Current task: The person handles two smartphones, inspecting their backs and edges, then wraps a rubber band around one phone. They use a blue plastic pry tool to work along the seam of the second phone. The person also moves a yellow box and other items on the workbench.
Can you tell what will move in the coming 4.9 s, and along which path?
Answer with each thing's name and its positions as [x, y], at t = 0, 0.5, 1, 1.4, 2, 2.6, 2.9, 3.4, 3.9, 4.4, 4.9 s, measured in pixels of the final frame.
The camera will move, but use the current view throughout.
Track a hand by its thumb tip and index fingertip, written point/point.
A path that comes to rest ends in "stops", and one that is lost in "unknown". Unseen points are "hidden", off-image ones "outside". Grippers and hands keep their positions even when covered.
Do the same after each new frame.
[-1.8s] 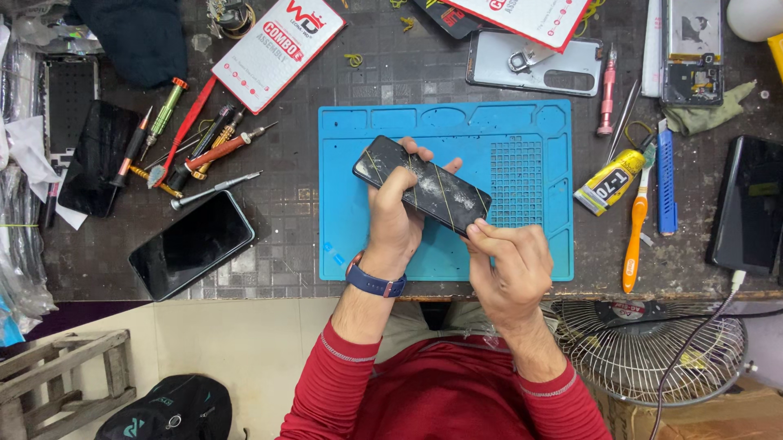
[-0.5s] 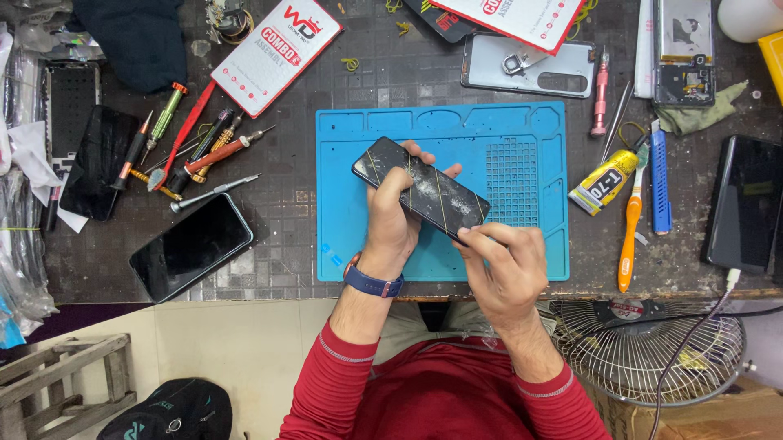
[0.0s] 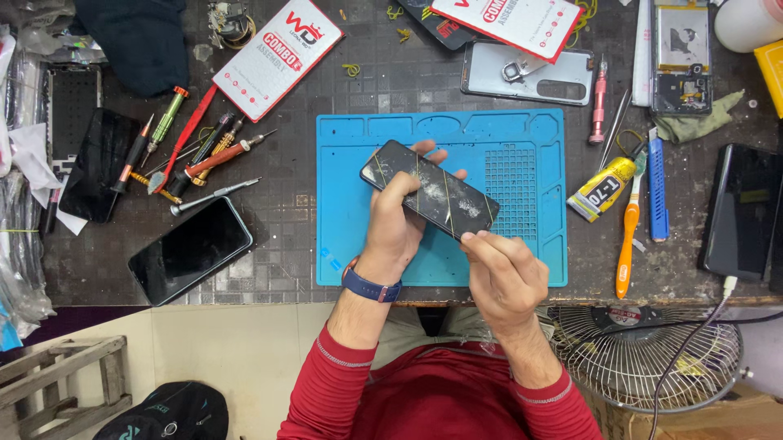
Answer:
black smartphone wrapped with a rubber band: [431, 191] [417, 188] [424, 216] [447, 202] [447, 205] [433, 203] [452, 191] [447, 178] [434, 182] [467, 184] [467, 189]
left hand: [415, 178]/[424, 144] [395, 153]/[418, 150] [415, 179]/[423, 155] [415, 168]/[459, 147] [411, 160]/[462, 139] [398, 166]/[419, 137] [429, 168]/[426, 143] [410, 158]/[411, 141] [384, 161]/[403, 144] [421, 179]/[426, 160] [427, 178]/[415, 164]
right hand: [467, 238]/[467, 235] [441, 271]/[465, 264] [461, 257]/[469, 244] [480, 225]/[476, 225] [473, 228]/[477, 234] [456, 253]/[496, 199] [492, 224]/[517, 196] [466, 234]/[505, 186] [454, 245]/[494, 196] [532, 237]/[501, 200] [543, 230]/[498, 215]

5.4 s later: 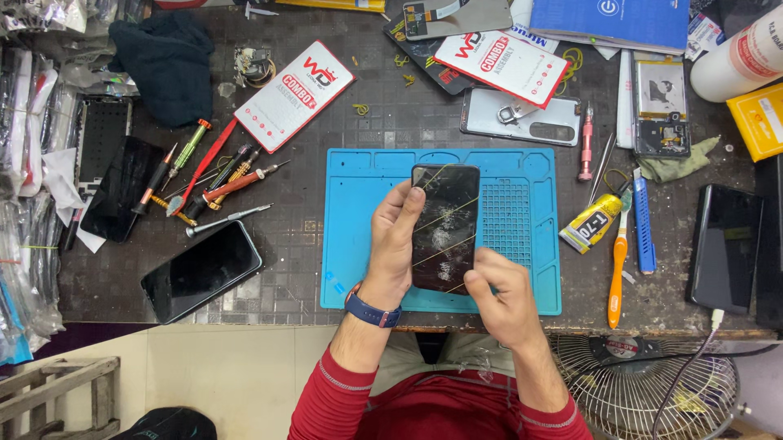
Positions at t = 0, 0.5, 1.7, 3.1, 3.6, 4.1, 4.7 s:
black smartphone wrapped with a rubber band: [444, 229] [516, 237] [487, 260] [492, 226] [493, 224] [522, 218] [508, 234]
left hand: [417, 192]/[432, 181] [464, 248]/[488, 208] [482, 268]/[479, 192] [465, 222]/[475, 201] [460, 221]/[471, 202] [470, 232]/[471, 205] [471, 233]/[471, 206]
right hand: [469, 272]/[474, 288] [540, 250]/[505, 225] [521, 269]/[473, 239] [532, 256]/[505, 237] [512, 257]/[499, 245] [511, 256]/[515, 237] [474, 271]/[482, 251]

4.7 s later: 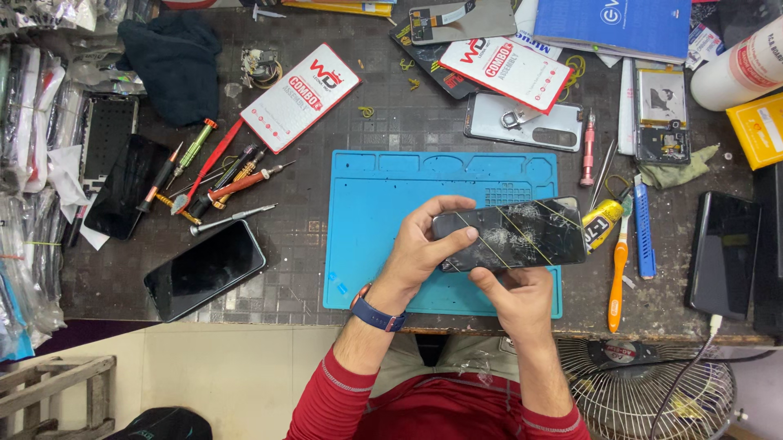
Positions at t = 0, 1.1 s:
right hand: [475, 271]/[483, 252] [498, 260]/[491, 251]

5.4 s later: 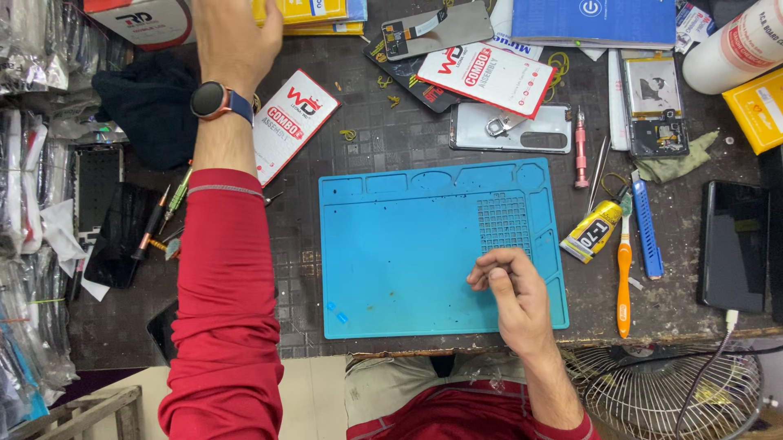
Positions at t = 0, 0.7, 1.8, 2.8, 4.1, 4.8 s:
yellow Meetoo combo box: [300, 7] outside [231, 1] [472, 267] [477, 267] [481, 267]
left hand: [275, 15]/outside [330, 9]/outside [154, 29]/outside [407, 271]/[446, 272] outside/[154, 428] [246, 337]/[185, 310]
right hand: [495, 268]/[481, 262] [494, 268]/[486, 254] [483, 276]/[480, 260] [506, 301]/[505, 271] [530, 283]/[514, 261] [533, 283]/[514, 260]

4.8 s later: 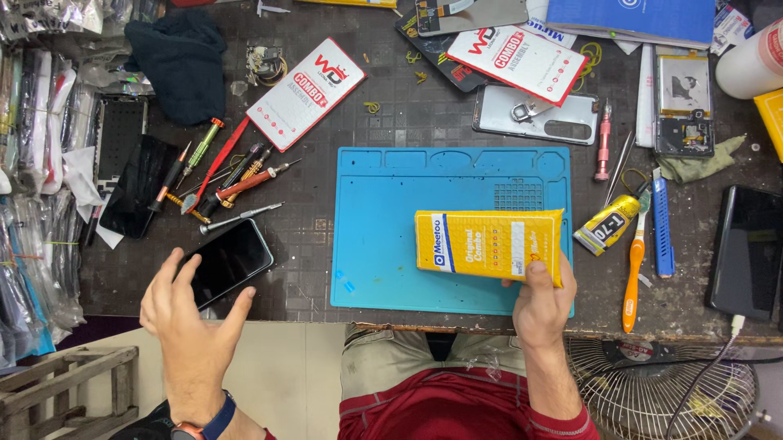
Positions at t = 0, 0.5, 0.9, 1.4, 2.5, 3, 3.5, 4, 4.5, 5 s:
light blue smartphone with black screen: [223, 262] [223, 262] [223, 262] [223, 262] [225, 266] [223, 266] [212, 265] [410, 257] [466, 240] [464, 249]
yellow Meetoo combo box: [489, 246] [496, 243] [398, 81] outside hidden hidden hidden hidden hidden hidden
yellow T-7000 glue tube: [607, 225] [607, 225] [607, 225] [607, 225] [607, 225] [607, 225] [643, 207] stops
blue utility knife: [663, 225] [663, 225] [663, 225] [663, 225] [663, 225] [663, 225] [679, 227] [688, 230] stops
left hand: [252, 294]/[196, 260] [458, 275]/[456, 251] [375, 102]/[386, 88] outside [236, 295]/[202, 234] [233, 296]/[209, 239] [224, 289]/[198, 231] [400, 258]/[434, 245] [443, 239]/[405, 178] [434, 234]/[417, 180]
right hand: [541, 264]/[523, 243] [550, 274]/[527, 241] [520, 257]/[497, 236] [509, 251]/[494, 244] [504, 255]/[491, 247] [528, 263]/[545, 238] [570, 246]/[594, 219] [484, 306]/[512, 257] [487, 278]/[501, 270] [475, 288]/[493, 282]

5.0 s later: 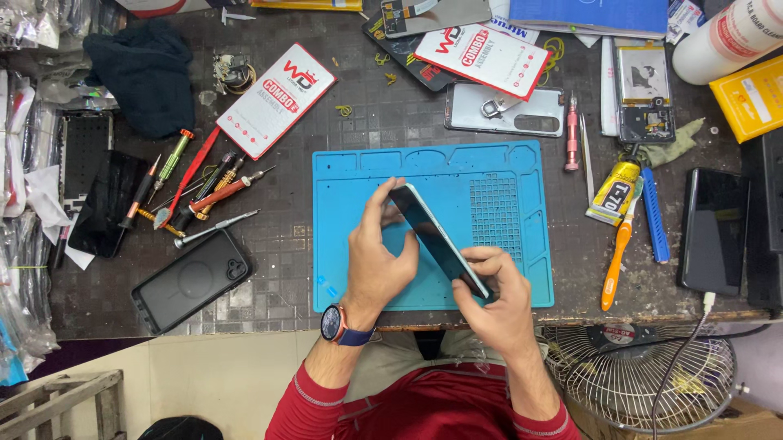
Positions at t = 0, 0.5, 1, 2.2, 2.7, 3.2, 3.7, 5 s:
light blue smartphone with black screen: [440, 242] [434, 244] [422, 239] [419, 234] [407, 241] [452, 255] [435, 243] [384, 239]
left hand: [412, 231]/[392, 177] [401, 224]/[384, 175] [387, 208]/[398, 196] [385, 207]/[394, 191] [379, 204]/[388, 188] [438, 282]/[441, 217] [402, 232]/[388, 202] [387, 206]/[373, 189]
right hand: [456, 282]/[473, 274] [450, 284]/[464, 273] [452, 289]/[473, 263] [504, 396]/[468, 408] [439, 298]/[455, 280] [465, 252]/[481, 233] [467, 271]/[474, 251] [432, 277]/[422, 277]

